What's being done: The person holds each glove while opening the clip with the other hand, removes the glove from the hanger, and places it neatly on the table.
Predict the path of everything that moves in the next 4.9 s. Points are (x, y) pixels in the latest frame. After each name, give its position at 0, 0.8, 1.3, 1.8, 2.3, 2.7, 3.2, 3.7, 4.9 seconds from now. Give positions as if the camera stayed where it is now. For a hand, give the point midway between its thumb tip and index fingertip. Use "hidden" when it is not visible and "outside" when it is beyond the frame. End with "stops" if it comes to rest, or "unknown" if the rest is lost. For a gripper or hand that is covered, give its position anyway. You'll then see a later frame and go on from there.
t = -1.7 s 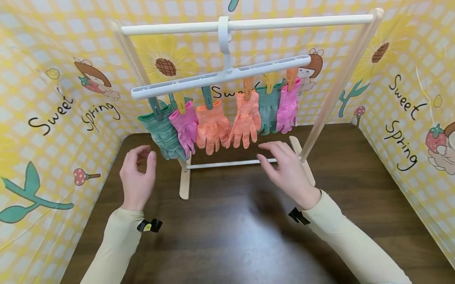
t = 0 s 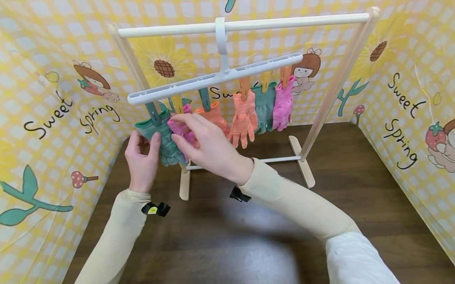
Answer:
green knit glove: (162, 138) (162, 146) (163, 151) (167, 154) (170, 156) (169, 155) (171, 156) (171, 158) (171, 162)
teal clip: (153, 113) (153, 113) (153, 113) (154, 119) (155, 124) stops
left hand: (150, 132) (151, 131) (146, 132) (149, 133) (151, 135) (151, 136) (153, 139) (154, 142) (156, 150)
right hand: (167, 130) (152, 123) (154, 119) (147, 119) (146, 112) stops

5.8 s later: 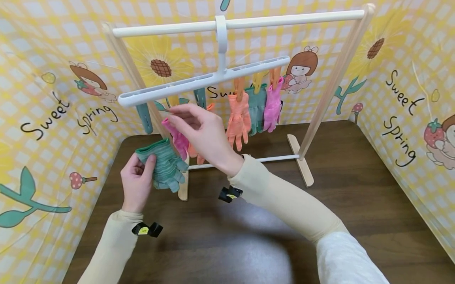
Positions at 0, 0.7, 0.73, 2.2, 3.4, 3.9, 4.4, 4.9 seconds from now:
green knit glove: (164, 164) (147, 168) (146, 168) (144, 179) (128, 183) stops
left hand: (149, 154) (135, 163) (134, 164) (163, 186) (157, 182) (163, 176) (168, 165) (172, 143)
right hand: (164, 116) (233, 143) (235, 144) (264, 164) (264, 171) (260, 169) (256, 167) (253, 166)

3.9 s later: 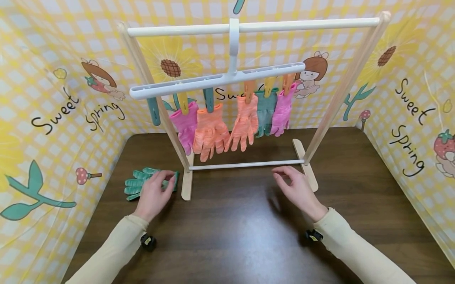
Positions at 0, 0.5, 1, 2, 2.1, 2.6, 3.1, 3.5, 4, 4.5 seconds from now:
pink knit glove: (185, 126) (185, 126) (185, 126) (187, 130) (187, 130) (185, 132) (183, 139) (185, 144) (188, 146) (190, 147)
yellow clip: (183, 103) (183, 103) (183, 103) (183, 103) (183, 103) (183, 103) (183, 103) (181, 108) (184, 112) (186, 113)
left hand: (168, 176) (174, 165) (179, 143) (181, 128) (181, 128) (180, 129) (176, 130) (175, 131) (177, 135) (180, 136)
right hand: (265, 172) (262, 170) (259, 169) (228, 142) (219, 139) (185, 116) (181, 108) (179, 102) stops

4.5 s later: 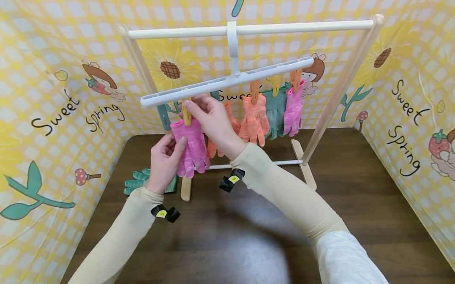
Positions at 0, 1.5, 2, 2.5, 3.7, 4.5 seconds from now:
pink knit glove: (191, 147) (197, 160) (201, 166) (217, 162) (222, 182) (221, 186)
left hand: (180, 137) (186, 155) (190, 165) (205, 168) (222, 190) (222, 190)
right hand: (178, 101) (181, 104) (201, 124) (244, 144) (265, 167) (266, 173)

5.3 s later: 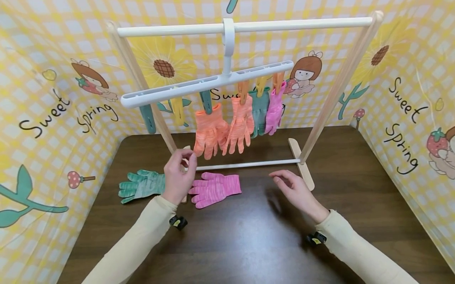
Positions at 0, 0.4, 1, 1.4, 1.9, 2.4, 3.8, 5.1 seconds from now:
orange knit glove: (210, 132) (210, 132) (212, 133) (213, 134) (214, 136) (216, 137) (216, 141) (211, 156)
left hand: (188, 154) (186, 137) (195, 128) (197, 130) (197, 131) (197, 132) (198, 136) (193, 149)
right hand: (263, 176) (261, 176) (259, 174) (256, 166) (239, 144) (216, 107) (197, 96) (199, 95)

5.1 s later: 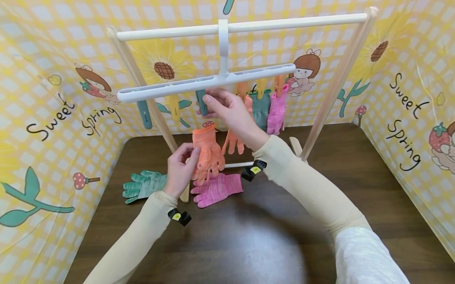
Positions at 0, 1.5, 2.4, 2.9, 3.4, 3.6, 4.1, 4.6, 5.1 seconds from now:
orange knit glove: (208, 154) (229, 174) (263, 159) (281, 154) (272, 176) (272, 180) (274, 182) stops
left hand: (193, 148) (218, 171) (251, 161) (264, 159) (274, 178) (275, 184) (275, 190) (275, 192) (269, 191)
right hand: (197, 96) (261, 141) (295, 162) (303, 164) (307, 168) (306, 169) (306, 173) (304, 176) (301, 176)

